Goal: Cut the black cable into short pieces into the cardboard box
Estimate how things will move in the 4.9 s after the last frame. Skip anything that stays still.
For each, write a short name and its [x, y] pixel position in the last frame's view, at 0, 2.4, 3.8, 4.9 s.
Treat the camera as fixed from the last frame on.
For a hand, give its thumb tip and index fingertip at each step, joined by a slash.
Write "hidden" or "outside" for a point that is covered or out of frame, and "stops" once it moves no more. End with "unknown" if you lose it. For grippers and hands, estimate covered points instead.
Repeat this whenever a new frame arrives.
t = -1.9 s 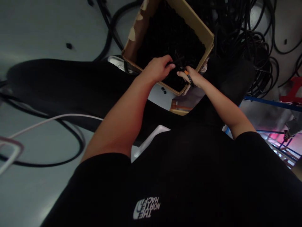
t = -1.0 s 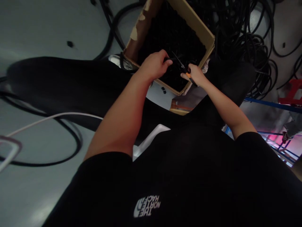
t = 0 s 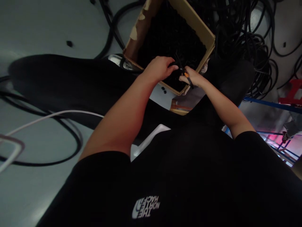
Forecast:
left hand: [178, 67]/[177, 66] [177, 66]/[175, 60] [178, 62]/[173, 62] [179, 65]/[172, 59]

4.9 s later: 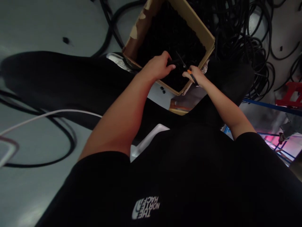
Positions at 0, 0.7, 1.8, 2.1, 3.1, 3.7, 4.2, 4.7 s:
left hand: [179, 66]/[172, 59] [180, 60]/[169, 57] [175, 60]/[168, 61] [179, 67]/[170, 68] [179, 64]/[175, 64] [177, 67]/[169, 66] [169, 68]/[169, 67] [169, 67]/[169, 67]

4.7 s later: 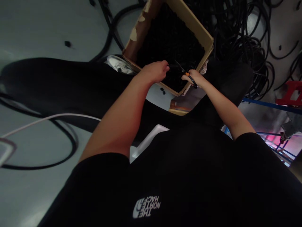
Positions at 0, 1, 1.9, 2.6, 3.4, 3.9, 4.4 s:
scissors with orange and black handles: [186, 73] [182, 71] [181, 75] [183, 81] [182, 78] [183, 79] [189, 79]
long black cable: [171, 66] [172, 63] [173, 69] [169, 73] [165, 67] [170, 64] [177, 66]
left hand: [168, 68]/[168, 68] [170, 66]/[168, 65] [172, 72]/[171, 71] [166, 76]/[165, 74] [165, 68]/[160, 72] [168, 67]/[167, 64] [172, 71]/[173, 69]
right hand: [181, 77]/[187, 77] [177, 73]/[183, 76] [175, 80]/[180, 80] [178, 84]/[182, 85] [177, 81]/[183, 81] [174, 82]/[181, 79] [174, 79]/[179, 73]

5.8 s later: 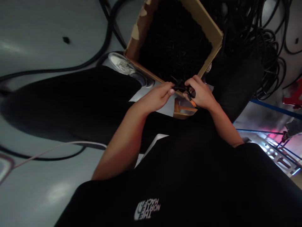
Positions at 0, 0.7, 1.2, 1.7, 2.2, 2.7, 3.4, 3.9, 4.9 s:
scissors with orange and black handles: [189, 96] [187, 96] [189, 95] [191, 94] [190, 93] [189, 89] [192, 91] stops
long black cable: [176, 88] [175, 85] [176, 85] [176, 86] [174, 79] [174, 80] [181, 82] stops
left hand: [175, 90]/[174, 93] [178, 85]/[175, 92] [178, 85]/[176, 88] [175, 83]/[176, 93] [178, 80]/[173, 82] [184, 81]/[177, 77] [181, 81]/[180, 86] [185, 86]/[180, 85] [186, 83]/[181, 85]
right hand: [182, 94]/[183, 86] [179, 96]/[184, 89] [179, 94]/[185, 88] [179, 97]/[186, 91] [180, 93]/[185, 86] [179, 91]/[185, 87] stops

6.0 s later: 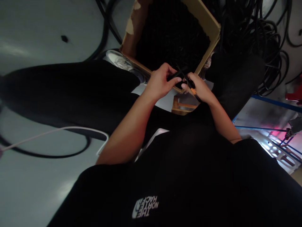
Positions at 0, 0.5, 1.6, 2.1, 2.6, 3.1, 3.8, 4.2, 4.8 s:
scissors with orange and black handles: [188, 84] [190, 82] [188, 84] [191, 83] [194, 82] [188, 83] [190, 84] stops
long black cable: [174, 75] [173, 71] [175, 74] [174, 71] [176, 69] [176, 75] [177, 74] [173, 68] [176, 73]
left hand: [182, 78]/[177, 74] [182, 73]/[176, 70] [180, 77]/[178, 73] [177, 74]/[177, 73] [176, 72]/[176, 72] [182, 79]/[178, 73] [183, 73]/[180, 71] [178, 69]/[176, 65] [183, 78]/[178, 70]

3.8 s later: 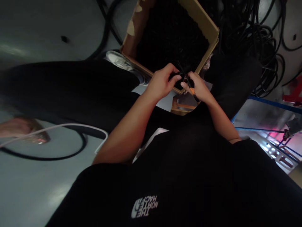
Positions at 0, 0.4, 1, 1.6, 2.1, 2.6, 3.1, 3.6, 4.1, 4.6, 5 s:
scissors with orange and black handles: [189, 84] [191, 84] [190, 82] [191, 82] [194, 79] [190, 83] [190, 82] [192, 83] [188, 83] [191, 82] [192, 81]
long black cable: [176, 74] [173, 69] [176, 73] [177, 71] [174, 69] [176, 76] [176, 73] [173, 68] [174, 74] [177, 74] [180, 74]
left hand: [183, 74]/[179, 71] [178, 70]/[175, 66] [182, 78]/[177, 71] [177, 73]/[176, 74] [176, 76]/[175, 71] [179, 80]/[178, 74] [179, 74]/[178, 74] [178, 73]/[175, 66] [182, 76]/[178, 68] [178, 77]/[178, 73] [176, 75]/[178, 74]

